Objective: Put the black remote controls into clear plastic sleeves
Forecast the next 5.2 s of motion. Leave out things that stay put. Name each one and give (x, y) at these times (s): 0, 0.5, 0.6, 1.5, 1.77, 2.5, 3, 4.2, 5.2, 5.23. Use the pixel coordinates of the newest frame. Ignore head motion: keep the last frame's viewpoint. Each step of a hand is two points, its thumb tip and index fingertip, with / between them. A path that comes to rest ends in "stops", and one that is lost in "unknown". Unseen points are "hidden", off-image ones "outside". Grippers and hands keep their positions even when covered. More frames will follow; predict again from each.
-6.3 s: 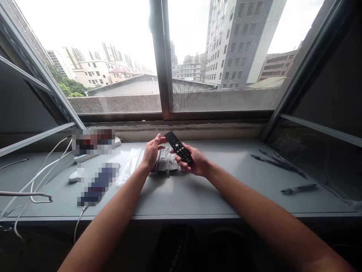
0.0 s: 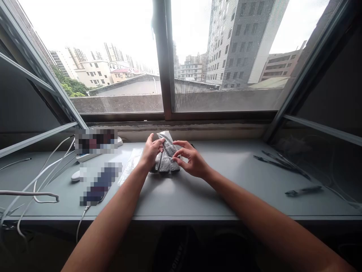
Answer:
black remote control: (171, 147) (175, 151) (175, 154) (177, 157) (179, 158) (183, 164) (183, 162) (186, 169) (186, 179) (186, 178)
clear plastic sleeve: (170, 146) (174, 149) (175, 153) (177, 156) (177, 154) (176, 149) (173, 144) (162, 151) (161, 159) (161, 159)
left hand: (165, 139)/(156, 133) (168, 140)/(167, 136) (164, 137)/(167, 139) (166, 137)/(170, 143) (169, 140)/(170, 147) (172, 141)/(173, 151) (171, 140)/(172, 149) (153, 136)/(160, 135) stops
right hand: (174, 159)/(175, 159) (173, 160)/(173, 162) (172, 163)/(174, 166) (172, 163)/(172, 166) (172, 162)/(173, 166) (171, 159)/(174, 164) (171, 158)/(175, 163) (174, 173)/(166, 171) (178, 190)/(165, 184) (177, 189)/(165, 182)

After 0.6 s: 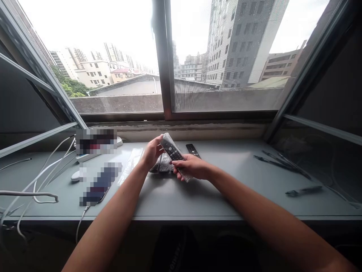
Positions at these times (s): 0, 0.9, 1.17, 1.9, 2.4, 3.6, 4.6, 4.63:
black remote control: (174, 153) (177, 157) (178, 158) (182, 163) (182, 162) (185, 168) (185, 179) (185, 178)
clear plastic sleeve: (174, 153) (176, 156) (176, 154) (175, 149) (171, 143) (161, 151) (161, 159) (161, 159)
left hand: (164, 136)/(166, 139) (165, 137)/(170, 143) (168, 140)/(170, 146) (172, 141)/(173, 151) (171, 140)/(171, 149) (153, 136)/(160, 135) stops
right hand: (172, 163)/(174, 166) (171, 163)/(172, 166) (172, 162)/(172, 166) (171, 159)/(173, 164) (171, 158)/(174, 163) (173, 173)/(166, 171) (177, 190)/(164, 184) (177, 189)/(164, 182)

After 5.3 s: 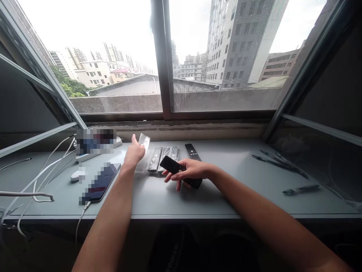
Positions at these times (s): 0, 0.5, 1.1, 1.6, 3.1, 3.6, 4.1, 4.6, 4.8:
black remote control: (181, 172) (183, 172) (182, 173) (182, 166) (183, 148) (186, 147) (179, 144) (180, 154) (180, 152)
clear plastic sleeve: (142, 152) (136, 160) (140, 153) (134, 161) stops
left hand: (143, 146)/(133, 135) (137, 149)/(129, 148) (145, 150)/(137, 143) (148, 150)/(142, 145) (161, 136)/(167, 141) stops
right hand: (173, 181)/(164, 176) (173, 182)/(165, 177) (173, 181)/(165, 178) (171, 165)/(166, 169) (184, 142)/(178, 147) (188, 139)/(183, 143) (180, 149)/(180, 142) (175, 156)/(175, 150) (175, 155)/(174, 149)

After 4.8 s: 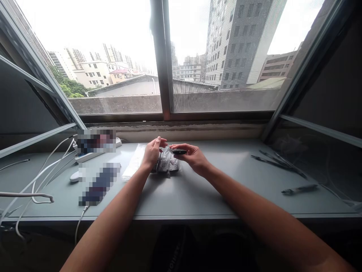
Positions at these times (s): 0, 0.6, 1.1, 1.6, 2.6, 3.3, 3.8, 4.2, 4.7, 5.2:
black remote control: (180, 152) (182, 144) (189, 139) (185, 156) (181, 159) stops
black remote control: (174, 162) (174, 162) (174, 162) (174, 162) (174, 162) (172, 160) (169, 151) (166, 143) (167, 153) (169, 156)
clear plastic sleeve: (174, 162) (174, 162) (174, 162) (174, 162) (174, 162) (172, 160) (169, 151) (164, 142) (167, 152) (169, 155)
left hand: (160, 136)/(166, 142) (160, 136)/(166, 142) (154, 136)/(160, 142) (160, 139)/(163, 146) (163, 144)/(163, 151) (165, 145)/(166, 150) (167, 141)/(169, 147) (167, 140)/(156, 130) (159, 135)/(161, 140) (159, 136)/(163, 140)
right hand: (175, 156)/(173, 149) (184, 143)/(180, 145) (185, 142)/(188, 139) (183, 151)/(179, 145) (178, 178)/(178, 155) (175, 172)/(172, 169) (174, 155)/(170, 151) (170, 157)/(172, 143) (168, 164)/(170, 167) (168, 163)/(170, 164)

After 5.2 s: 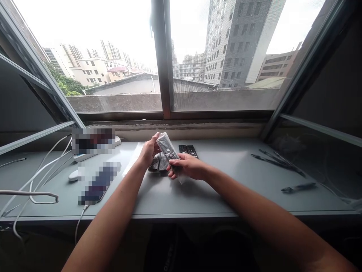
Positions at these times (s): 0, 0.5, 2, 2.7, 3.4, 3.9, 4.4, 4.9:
black remote control: (171, 154) (173, 159) (190, 151) (179, 171) (178, 170) (178, 171) (179, 169) (179, 166)
clear plastic sleeve: (170, 153) (171, 154) (155, 142) (158, 146) (164, 145) (148, 147) (137, 160) (141, 156)
left hand: (160, 134)/(164, 138) (164, 136)/(168, 141) (150, 135)/(152, 135) (154, 138)/(161, 139) (158, 137)/(159, 139) (148, 142)/(146, 138) (141, 149)/(132, 151) (147, 155)/(139, 150)
right hand: (169, 162)/(171, 163) (169, 163)/(171, 162) (181, 142)/(177, 144) (169, 175)/(160, 174) (168, 174)/(160, 172) (167, 175)/(161, 173) (168, 172)/(161, 171) (170, 157)/(164, 163)

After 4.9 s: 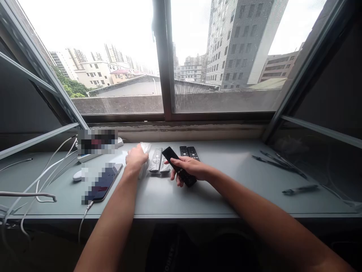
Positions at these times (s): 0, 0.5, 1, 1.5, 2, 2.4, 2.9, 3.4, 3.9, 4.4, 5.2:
black remote control: (179, 167) (181, 154) (183, 151) (184, 150) (184, 147) (179, 146) (179, 148) (179, 150) (177, 152) (175, 156) (176, 157)
left hand: (148, 156)/(141, 151) (165, 144)/(164, 140) (165, 145)/(166, 146) (165, 145)/(166, 147) (166, 145)/(167, 148) (166, 145)/(167, 148) (166, 145)/(167, 148) (166, 145)/(167, 147) (166, 145)/(167, 145) (167, 148)/(170, 135) (166, 151)/(163, 139)
right hand: (171, 158)/(165, 164) (180, 148)/(176, 151) (182, 145)/(178, 147) (185, 143)/(178, 147) (185, 144)/(178, 146) (176, 154)/(177, 147) (178, 147)/(178, 148) (173, 156)/(174, 151) (174, 153)/(172, 147) (171, 157)/(170, 146) (172, 164)/(167, 159)

